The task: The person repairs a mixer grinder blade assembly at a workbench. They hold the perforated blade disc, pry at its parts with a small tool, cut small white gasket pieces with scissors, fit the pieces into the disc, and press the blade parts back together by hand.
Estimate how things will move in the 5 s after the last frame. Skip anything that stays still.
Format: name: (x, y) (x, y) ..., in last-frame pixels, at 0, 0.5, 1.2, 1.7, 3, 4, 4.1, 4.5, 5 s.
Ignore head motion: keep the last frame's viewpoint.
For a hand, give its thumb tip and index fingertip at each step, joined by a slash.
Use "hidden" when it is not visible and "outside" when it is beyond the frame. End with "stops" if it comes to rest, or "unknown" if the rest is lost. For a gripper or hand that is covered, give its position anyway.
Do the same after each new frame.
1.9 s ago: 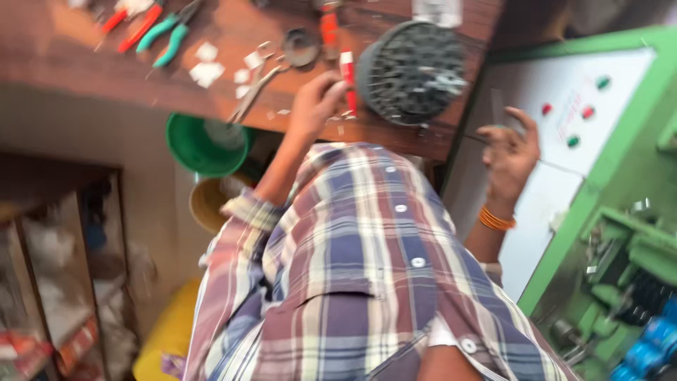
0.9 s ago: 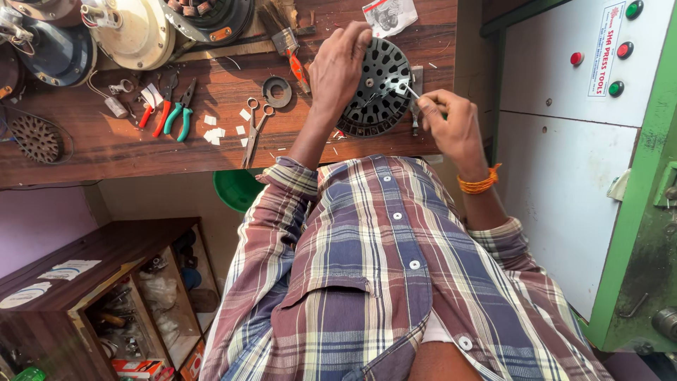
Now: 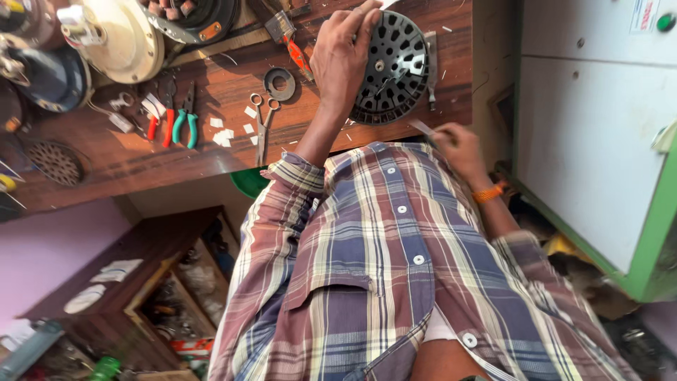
flat metal scraper blade: (425, 130) (433, 55) (430, 94) (425, 78) (440, 72) (445, 61) (444, 61) (443, 71) (450, 63)
thin perforated metal disc: (381, 66) (382, 57) (380, 58) (376, 62) (395, 69) (399, 53) (398, 52) (401, 58) (401, 57)
round slotted metal stack on spool stand: (380, 70) (377, 79) (371, 82) (365, 77) (381, 62) (378, 64) (376, 64) (389, 68) (388, 65)
left hand: (375, 17)/(373, 2) (390, 6)/outside (383, 5)/outside outside/(358, 13) (397, 10)/(382, 21) outside/(398, 3) outside/(398, 2) (427, 3)/(404, 10) outside/(402, 1)
right hand: (431, 131)/(433, 128) (435, 73)/(448, 46) (446, 117)/(436, 110) (432, 79)/(430, 106) (433, 74)/(452, 90) (438, 69)/(451, 94) (433, 70)/(447, 86) (441, 69)/(443, 90) (441, 70)/(450, 76)

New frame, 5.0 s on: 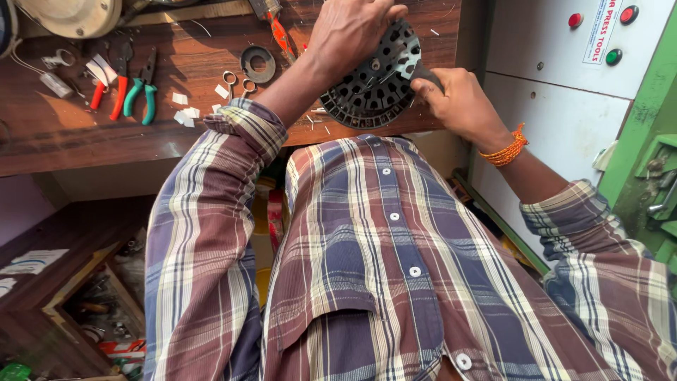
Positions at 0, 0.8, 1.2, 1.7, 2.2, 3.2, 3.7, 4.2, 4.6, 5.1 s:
flat metal scraper blade: (424, 77) (421, 76) (434, 64) (435, 53) (426, 50) (437, 64) (437, 56) (431, 51) (412, 58) (415, 55)
thin perforated metal disc: (378, 65) (385, 61) (394, 58) (390, 55) (394, 59) (399, 54) (390, 61) (383, 51) (375, 43) (378, 40)
round slotted metal stack on spool stand: (373, 73) (381, 68) (389, 66) (384, 65) (389, 67) (390, 60) (379, 64) (373, 52) (360, 42) (364, 35)
left hand: (403, 11)/(383, 9) outside/(372, 5) outside/(387, 7) outside/(378, 2) (386, 6)/(376, 11) outside/(389, 0) outside (361, 39)/outside (336, 6)/outside (370, 104)/(353, 9)
right hand: (416, 82)/(423, 89) (425, 70)/(424, 101) (430, 68)/(438, 96) (424, 60)/(442, 66) (433, 62)/(439, 74) (432, 70)/(438, 93) (437, 67)/(448, 63) (432, 66)/(428, 80) (413, 69)/(409, 88) (422, 62)/(411, 87)

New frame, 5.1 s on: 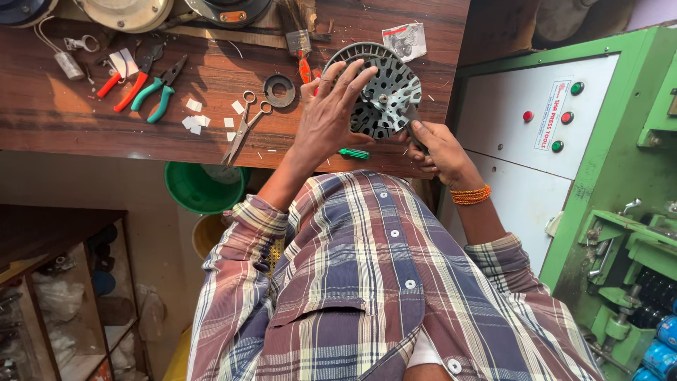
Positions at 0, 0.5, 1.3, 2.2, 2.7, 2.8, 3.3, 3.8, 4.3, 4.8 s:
flat metal scraper blade: (411, 116) (416, 118) (417, 126) (416, 97) (413, 97) (415, 100) (416, 99) (415, 98) (416, 93) (422, 92)
left hand: (368, 149)/(371, 68) (391, 73)/(406, 43) (395, 80)/(407, 61) (391, 65)/(400, 56) (376, 62)/(385, 47) (383, 61)/(394, 47) (390, 62)/(402, 50) (356, 18)/(382, 18) (369, 70)/(342, 10) (382, 66)/(394, 11)
right hand: (417, 123)/(404, 142) (418, 123)/(413, 142) (420, 125)/(415, 146) (415, 113)/(431, 117) (416, 103)/(417, 125) (418, 100)/(417, 125) (413, 105)/(421, 117) (418, 99)/(420, 120) (408, 97)/(419, 104) (418, 94)/(430, 107)

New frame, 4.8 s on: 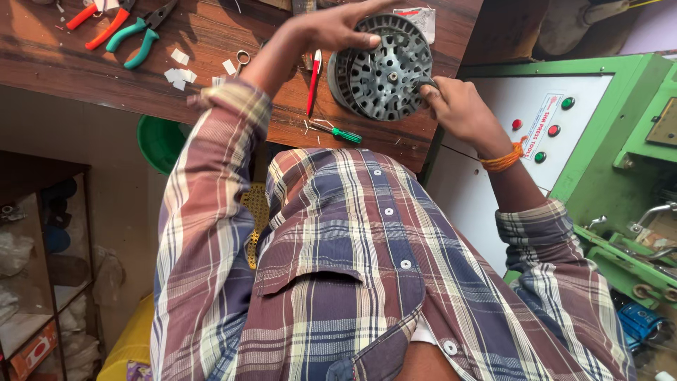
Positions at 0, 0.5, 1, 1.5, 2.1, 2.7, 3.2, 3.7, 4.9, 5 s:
flat metal scraper blade: (425, 85) (413, 98) (419, 100) (415, 86) (398, 67) (434, 91) hidden hidden hidden hidden
thin perforated metal disc: (392, 76) (387, 84) (386, 87) (383, 87) (377, 64) (353, 66) (397, 142) (377, 130) (233, 103) (236, 100)
left hand: (392, 50)/outside (392, 37)/(409, 29) (360, 15)/(387, 14) (365, 148)/(363, 47) (380, 123)/(357, 21) (355, 140)/(336, 26) (385, 172)/(373, 82) (353, 125)/(340, 87) (194, 99)/(226, 113) (223, 96)/(233, 111)
right hand: (421, 86)/(431, 101) (406, 99)/(407, 118) (418, 95)/(421, 94) (405, 88)/(410, 114) (413, 80)/(415, 83) (430, 93)/(434, 78) (414, 141)/(417, 133) (388, 137)/(397, 126) (326, 161)/(328, 156) (328, 168)/(329, 167)

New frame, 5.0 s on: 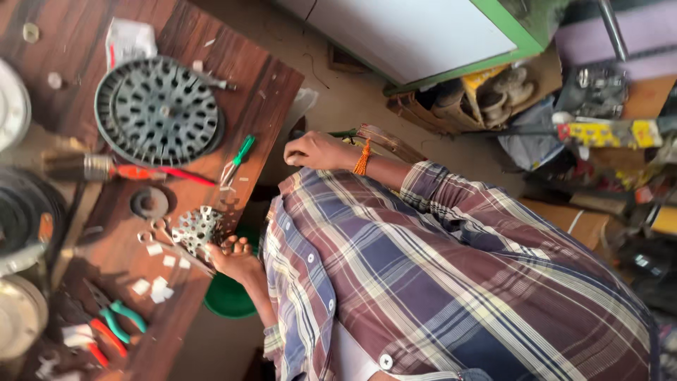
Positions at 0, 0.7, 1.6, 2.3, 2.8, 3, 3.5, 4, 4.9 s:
thin perforated metal disc: (199, 230) (219, 207) (258, 157) (246, 133) (257, 140) (253, 136) (225, 125) (256, 121) (203, 128)
left hand: (191, 242)/(211, 234) (212, 219)/(213, 215) (259, 140)/(231, 128) (248, 124)/(250, 120) (263, 139)/(253, 151) (256, 133)/(241, 145) (225, 145)/(201, 135) (228, 73)/(214, 58) (232, 72)/(210, 29)
right hand: (285, 158)/(285, 156) (314, 94)/(314, 98) (257, 151)/(247, 132) (243, 130)/(247, 110) (256, 140)/(258, 128) (247, 134)/(253, 119) (219, 115)/(225, 102) (238, 89)/(233, 82) (322, 52)/(308, 58)

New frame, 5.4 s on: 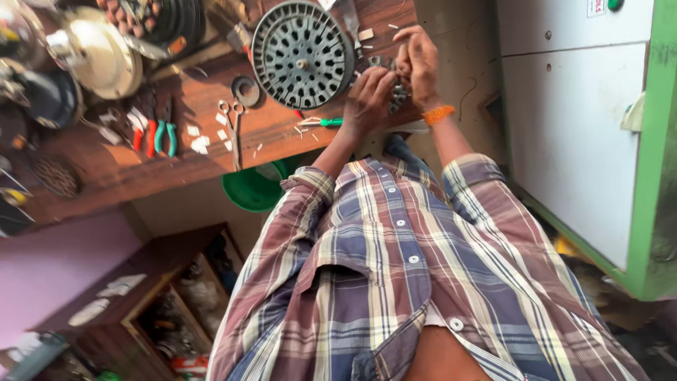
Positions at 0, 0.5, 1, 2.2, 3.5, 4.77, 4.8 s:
round slotted metal stack on spool stand: (301, 59) (301, 59) (301, 59) (301, 59) (320, 56) (384, 23) (384, 23)
left hand: (407, 71)/(409, 44) (404, 94)/(394, 47) (393, 87)/(394, 49) (407, 102)/(411, 102) (218, 152)/(232, 145) (251, 203)/(258, 207) (258, 202)/(266, 207)
right hand: (414, 6)/(391, 17) (371, 12)/(373, 1) (376, 66)/(407, 13) (561, 231)/(557, 227) (334, 102)/(279, 34) (456, 27)/(460, 22) (477, 25)/(475, 33)

